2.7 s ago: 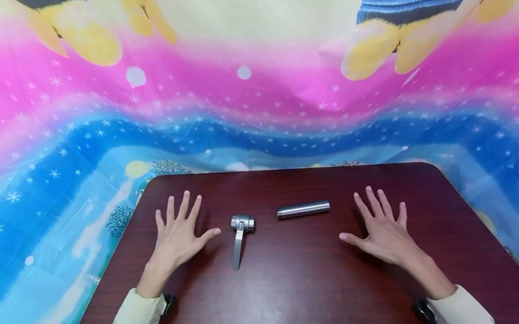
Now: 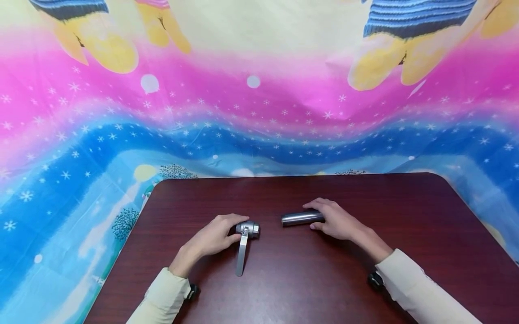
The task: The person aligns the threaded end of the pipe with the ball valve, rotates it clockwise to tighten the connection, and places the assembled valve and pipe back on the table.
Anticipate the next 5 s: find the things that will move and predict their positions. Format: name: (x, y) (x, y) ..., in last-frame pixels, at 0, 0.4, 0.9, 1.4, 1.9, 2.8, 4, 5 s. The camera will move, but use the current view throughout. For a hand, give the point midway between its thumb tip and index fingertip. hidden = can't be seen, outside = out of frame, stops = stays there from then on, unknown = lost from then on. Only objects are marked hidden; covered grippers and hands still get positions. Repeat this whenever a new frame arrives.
steel ball valve with lever handle: (247, 233) (246, 233) (247, 234) (248, 236) (244, 230) (246, 224) (256, 220) (254, 221)
left hand: (248, 227) (248, 227) (249, 228) (249, 229) (245, 226) (248, 220) (258, 217) (257, 218)
right hand: (311, 216) (309, 217) (309, 217) (311, 220) (316, 226) (317, 224) (310, 217) (308, 216)

